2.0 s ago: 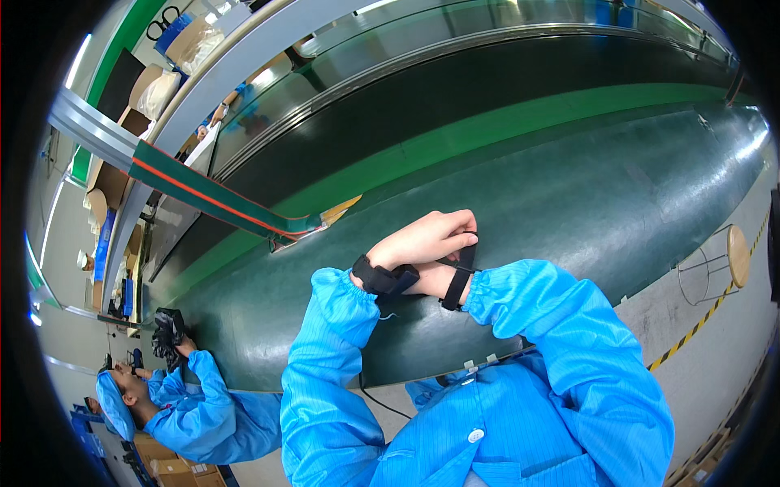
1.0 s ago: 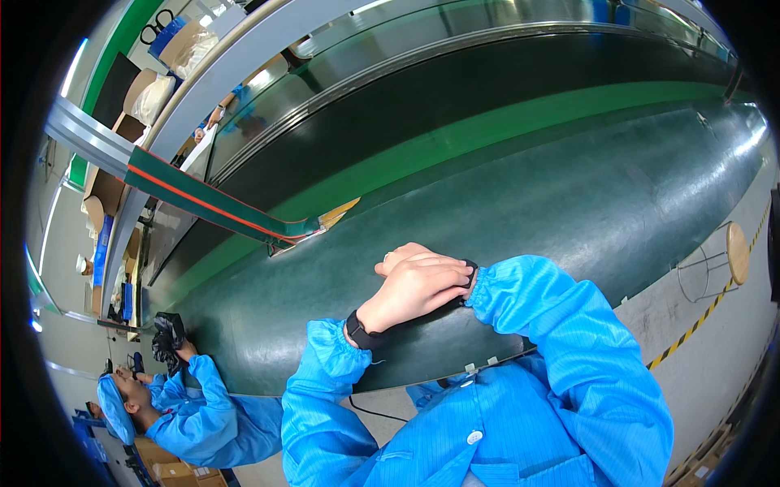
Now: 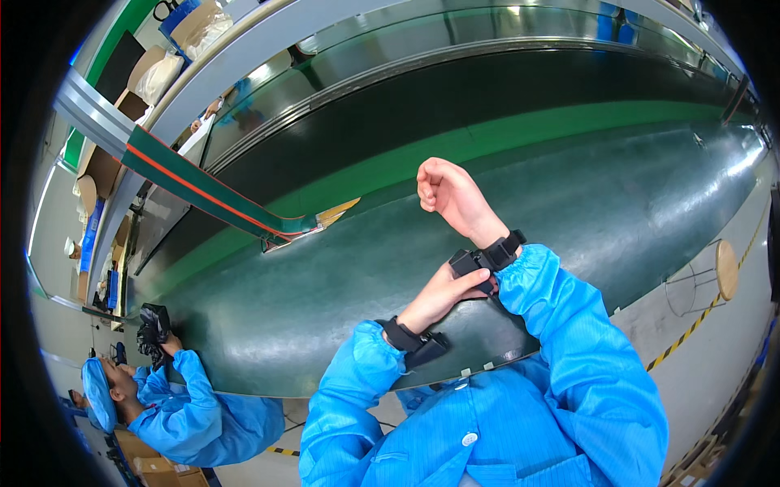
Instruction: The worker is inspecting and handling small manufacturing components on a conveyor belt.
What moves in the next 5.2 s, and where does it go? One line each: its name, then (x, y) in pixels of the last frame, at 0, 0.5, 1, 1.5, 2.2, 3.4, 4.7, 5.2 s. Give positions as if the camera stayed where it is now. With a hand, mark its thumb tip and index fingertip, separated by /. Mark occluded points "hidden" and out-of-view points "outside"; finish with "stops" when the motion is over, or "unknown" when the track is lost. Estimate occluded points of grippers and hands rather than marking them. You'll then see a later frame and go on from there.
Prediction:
left hand: (482, 265)/(480, 262) (483, 271)/(486, 272) (482, 278)/(481, 275) (424, 245)/(403, 232) (494, 266)/(478, 255) (344, 194)/(348, 197) (366, 196)/(370, 194) (378, 185)/(372, 184)
right hand: (430, 167)/(426, 181) (418, 191)/(416, 194) (410, 198)/(410, 198) (408, 211)/(407, 206) (408, 232)/(405, 226) (381, 270)/(378, 257) (382, 285)/(377, 271) (395, 286)/(382, 282)

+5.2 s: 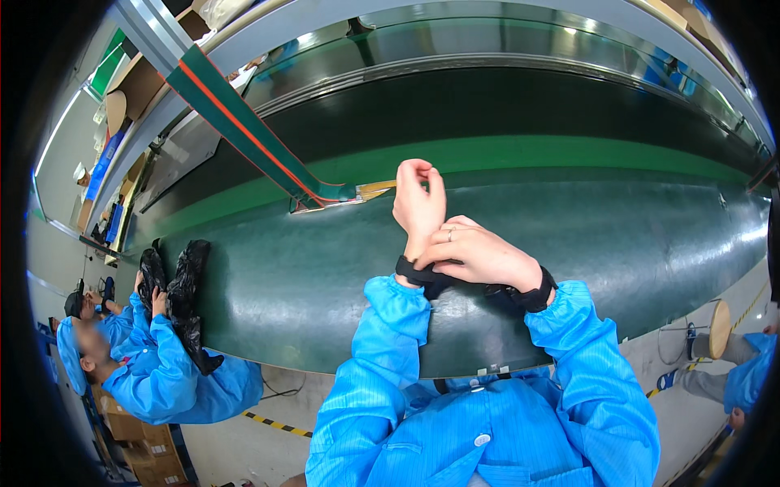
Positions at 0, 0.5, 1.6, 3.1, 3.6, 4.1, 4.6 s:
left hand: (434, 170)/(428, 167) (451, 182)/(451, 179) (314, 171)/(315, 167) (442, 183)/(445, 182) (485, 207)/(482, 198) (461, 198)/(459, 194) (456, 193)/(455, 190)
right hand: (437, 273)/(425, 267) (438, 286)/(428, 268) (399, 312)/(392, 275) (504, 180)/(500, 181) (487, 183)/(483, 181) (469, 194)/(470, 190) (466, 192)/(458, 191)

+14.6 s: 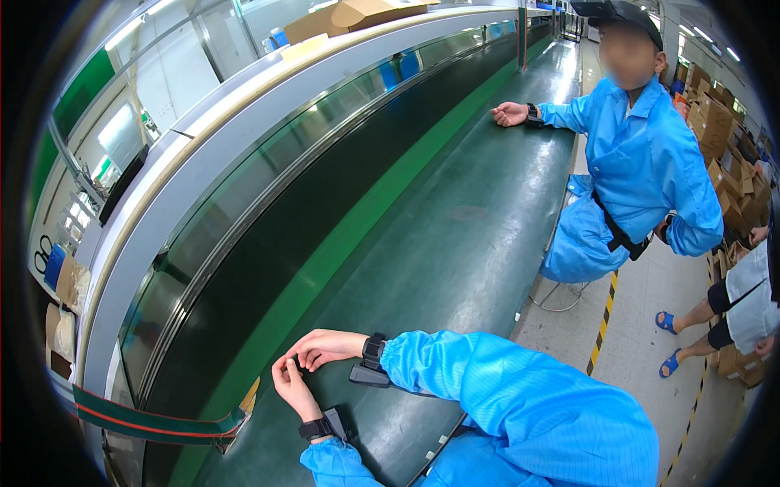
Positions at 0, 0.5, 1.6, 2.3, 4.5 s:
left hand: (288, 360)/(288, 357) (289, 361)/(286, 360) (302, 359)/(299, 354) (260, 383)/(259, 383) (267, 381)/(261, 379)

